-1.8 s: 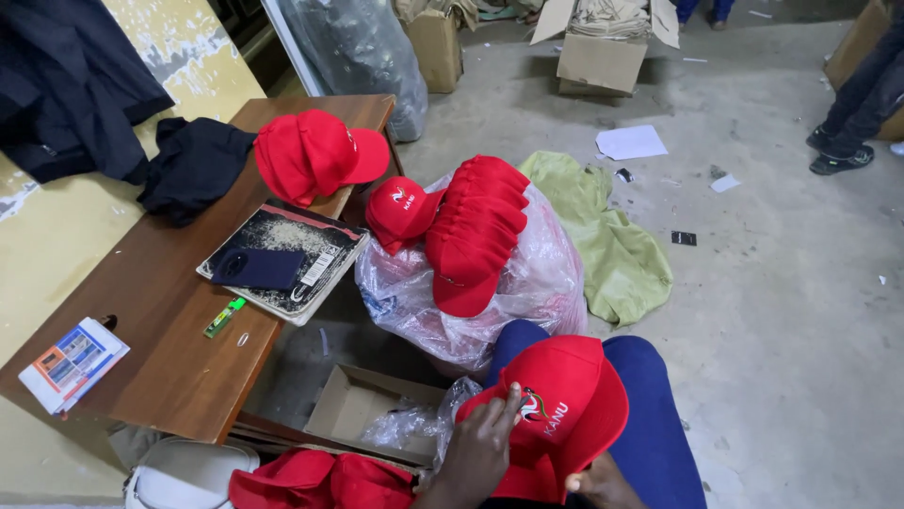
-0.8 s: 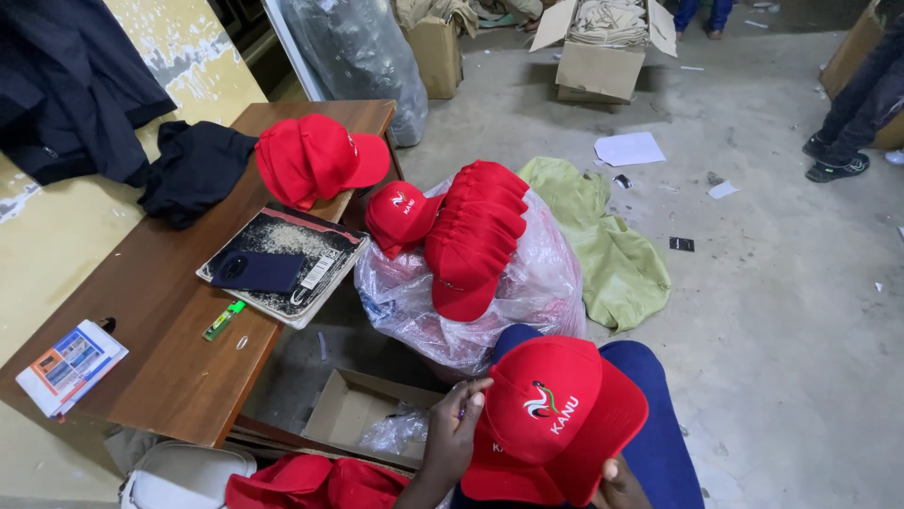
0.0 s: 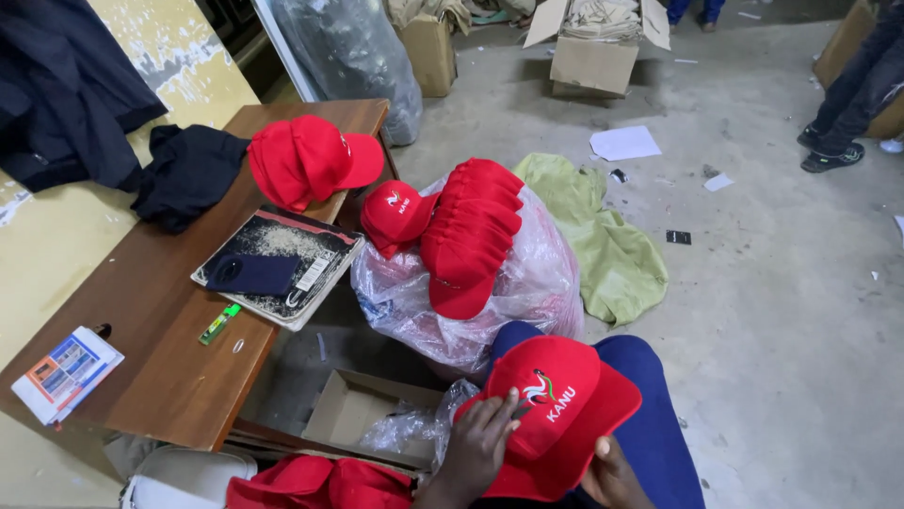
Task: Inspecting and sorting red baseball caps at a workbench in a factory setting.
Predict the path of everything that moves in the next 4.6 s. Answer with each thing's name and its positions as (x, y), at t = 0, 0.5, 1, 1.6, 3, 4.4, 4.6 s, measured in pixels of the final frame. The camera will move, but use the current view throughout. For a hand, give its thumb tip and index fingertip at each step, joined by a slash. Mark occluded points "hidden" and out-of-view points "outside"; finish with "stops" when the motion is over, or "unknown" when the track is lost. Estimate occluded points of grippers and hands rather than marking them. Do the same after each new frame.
red KANU baseball cap: (554, 399) (547, 397) (488, 410) (504, 432) (553, 407) (512, 410) (506, 418)
small purple thread snips: (514, 413) (473, 407) hidden hidden (492, 399) hidden hidden
left hand: (514, 424)/(516, 393) (499, 407)/(484, 370) (421, 372)/(431, 371) (373, 472)/(372, 478) (500, 387)/(517, 394) (577, 454)/(572, 452) (566, 436)/(586, 420)
right hand: (600, 443)/(570, 397) (593, 458)/(578, 432) unknown

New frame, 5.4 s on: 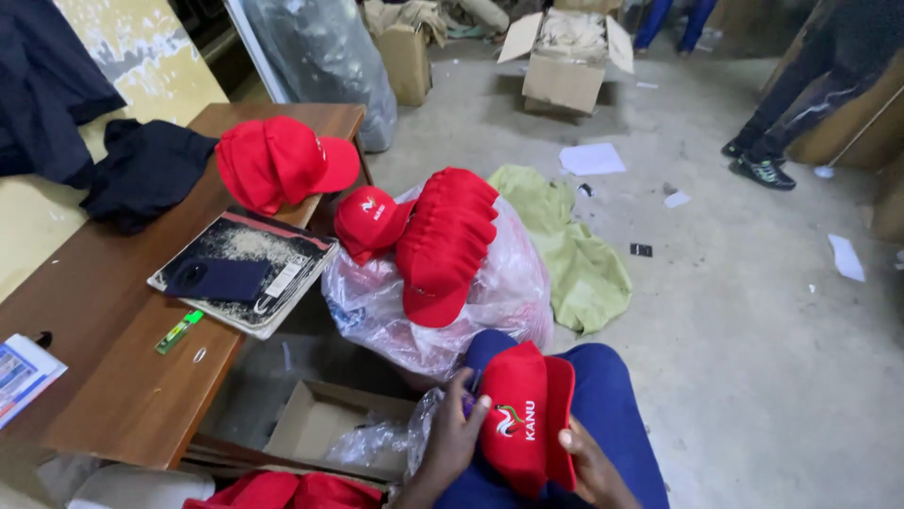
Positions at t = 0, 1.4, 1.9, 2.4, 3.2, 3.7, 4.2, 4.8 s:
small purple thread snips: (468, 404) (507, 433) (508, 435) (505, 424) (508, 438) stops
left hand: (484, 401)/(468, 371) (512, 445)/(516, 418) (505, 446)/(517, 434) (508, 442)/(516, 419) (511, 448)/(515, 423) stops
right hand: (561, 436)/(527, 397) (548, 457)/(529, 418) (553, 454)/(525, 415) (554, 455)/(530, 411) (558, 433)/(526, 408) stops

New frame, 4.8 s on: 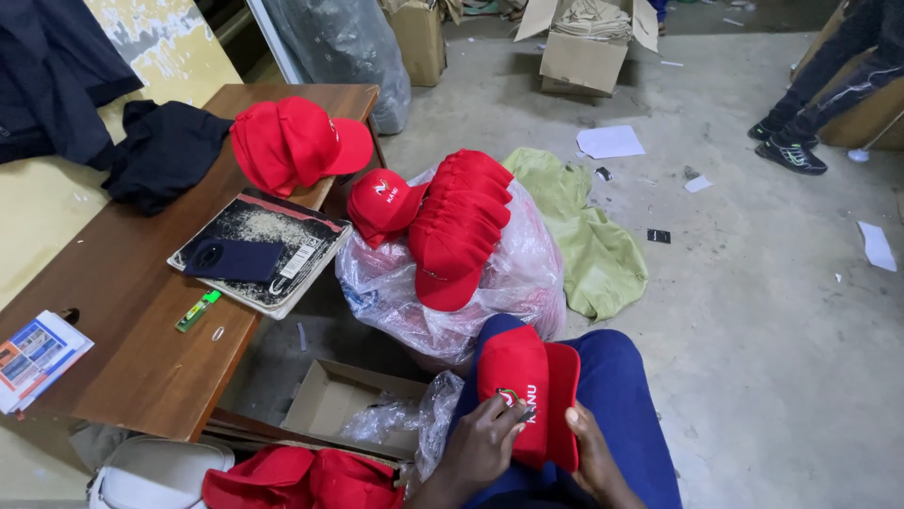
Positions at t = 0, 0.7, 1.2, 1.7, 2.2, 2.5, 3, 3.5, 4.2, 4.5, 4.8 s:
left hand: (519, 424)/(529, 407) (520, 423)/(531, 404) (516, 431)/(523, 411) (523, 430)/(529, 409) (526, 433)/(531, 410) (529, 433)/(532, 408) (522, 428)/(532, 414) (520, 428)/(532, 412) (508, 420)/(512, 399) (516, 422)/(522, 402) (518, 424)/(526, 404)
right hand: (565, 410)/(533, 387) (565, 411)/(535, 387) (573, 397)/(538, 384) (570, 395)/(536, 385) (575, 389)/(541, 379) (584, 387)/(546, 377) (577, 390)/(545, 379) (573, 398)/(543, 389) (585, 396)/(551, 382) (572, 395)/(546, 380) (570, 396)/(543, 377)

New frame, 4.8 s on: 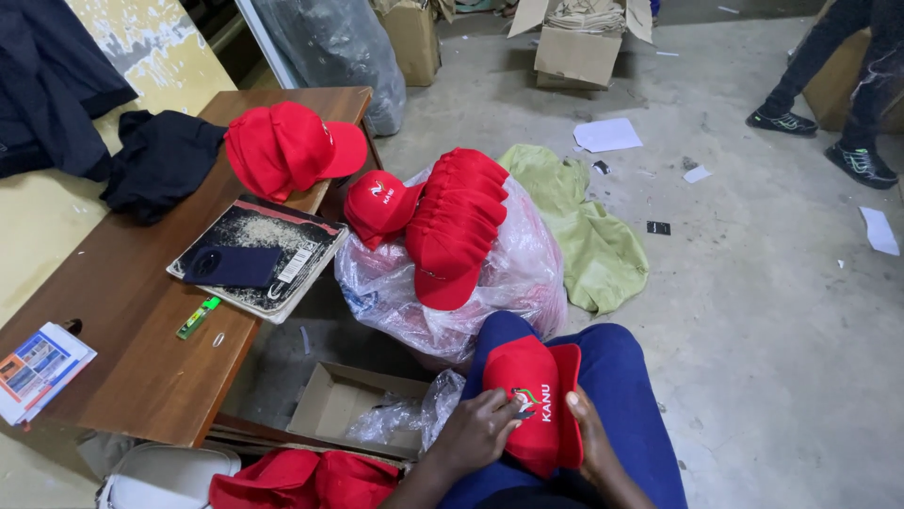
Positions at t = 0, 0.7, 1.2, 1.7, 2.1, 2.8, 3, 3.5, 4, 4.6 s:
small purple thread snips: (517, 413) (516, 414) (518, 407) (512, 412) (490, 410) stops
left hand: (517, 420)/(525, 400) (515, 420)/(525, 411) (517, 420)/(526, 407) (512, 418)/(520, 408) (498, 415)/(504, 395) (486, 416)/(497, 397) stops
right hand: (568, 391)/(542, 373) (561, 395)/(534, 377) (561, 403)/(544, 372) (569, 402)/(527, 390) (547, 405)/(529, 379) (547, 416)/(532, 375) stops

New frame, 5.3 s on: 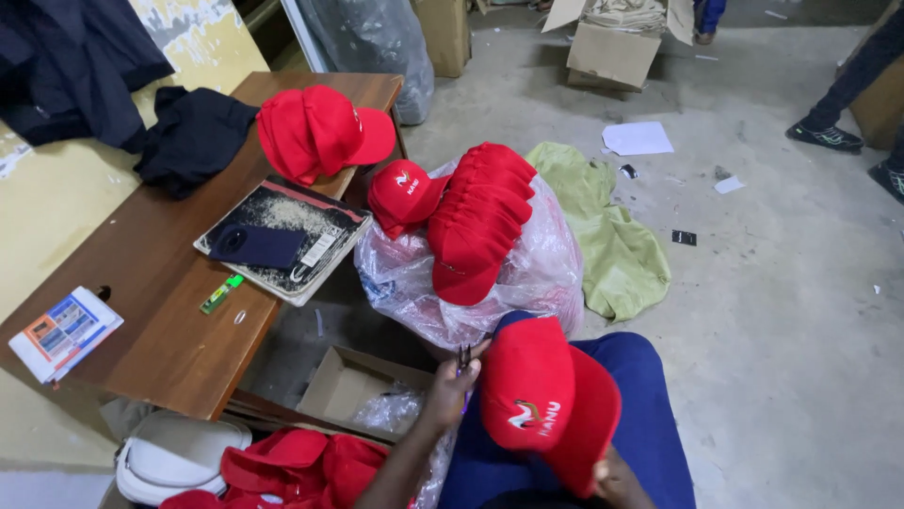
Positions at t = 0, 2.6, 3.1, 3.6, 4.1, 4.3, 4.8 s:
red KANU baseball cap: (545, 400) hidden hidden hidden (354, 442) stops
red KANU baseball cap: (404, 192) (417, 155) (486, 198) (554, 373) (547, 367) (554, 368) (557, 372)
small purple thread snips: (463, 365) (425, 221) (457, 279) (465, 316) (476, 360) (512, 365) (515, 364)
left hand: (476, 360)/(484, 342) (417, 187)/(417, 205) (468, 250)/(463, 253) (526, 417)/(531, 434) (493, 358)/(491, 347) (539, 386)/(513, 335) (537, 373)/(518, 341)

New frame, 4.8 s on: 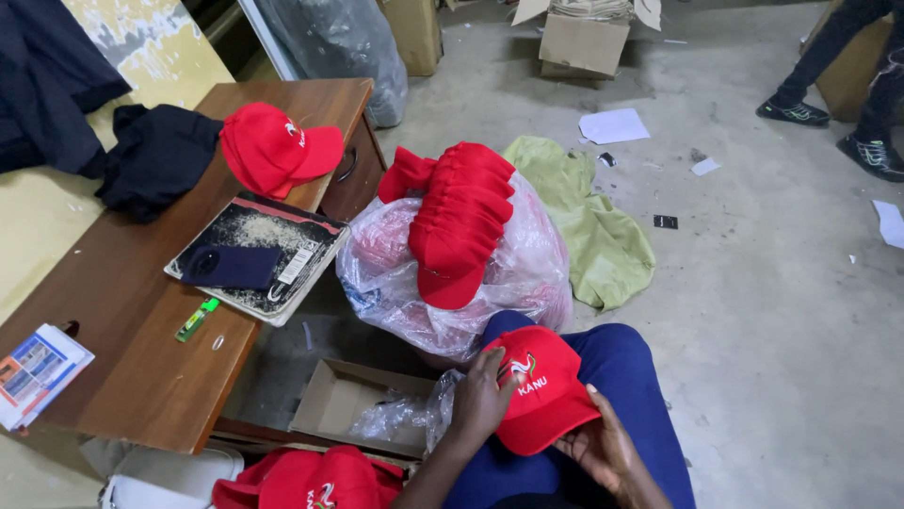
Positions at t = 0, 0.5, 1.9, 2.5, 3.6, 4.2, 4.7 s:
small purple thread snips: (500, 370) hidden (564, 478) (480, 363) (480, 387) (516, 394) (520, 397)
left hand: (522, 379)/(502, 347) (530, 397)/(524, 373) (567, 463)/(568, 423) (489, 375)/(474, 343) (490, 386)/(491, 362) (512, 404)/(517, 379) (519, 417)/(532, 388)
right hand: (589, 389)/(561, 394) (593, 385)/(557, 393) (609, 445)/(557, 405) (599, 410)/(565, 389) (604, 405)/(571, 385) (596, 404)/(567, 385) (585, 407)/(564, 377)

